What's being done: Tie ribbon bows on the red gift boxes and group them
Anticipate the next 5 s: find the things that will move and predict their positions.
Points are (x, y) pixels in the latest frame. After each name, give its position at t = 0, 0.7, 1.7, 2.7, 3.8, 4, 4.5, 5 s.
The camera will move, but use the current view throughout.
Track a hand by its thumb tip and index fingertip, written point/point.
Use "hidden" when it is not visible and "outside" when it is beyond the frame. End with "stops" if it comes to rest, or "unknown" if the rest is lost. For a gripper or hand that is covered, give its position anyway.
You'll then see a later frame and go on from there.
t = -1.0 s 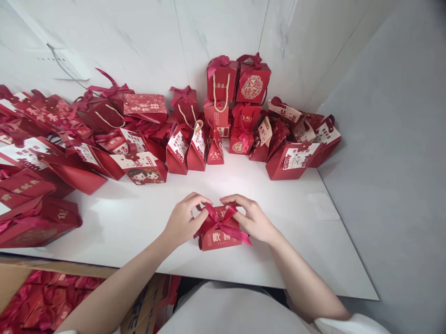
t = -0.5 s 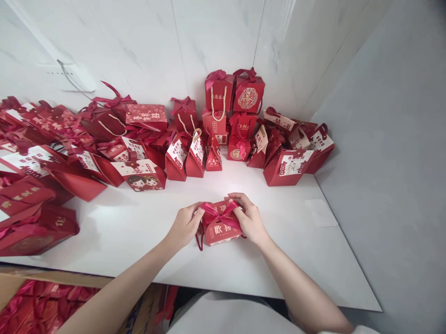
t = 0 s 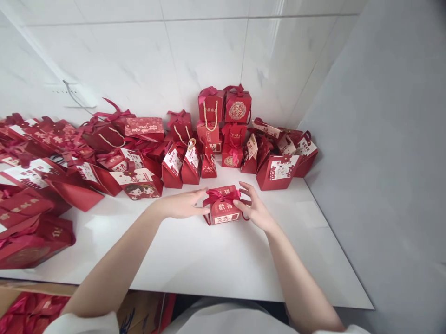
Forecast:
left hand: (212, 208)/(209, 187) (218, 194)/(219, 192) (204, 198)/(203, 201) (219, 193)/(210, 178) (212, 188)/(216, 188) (203, 184)/(213, 188) (209, 186)/(214, 190) (213, 188)/(213, 189)
right hand: (235, 199)/(239, 182) (227, 215)/(244, 179) (233, 211)/(244, 178) stops

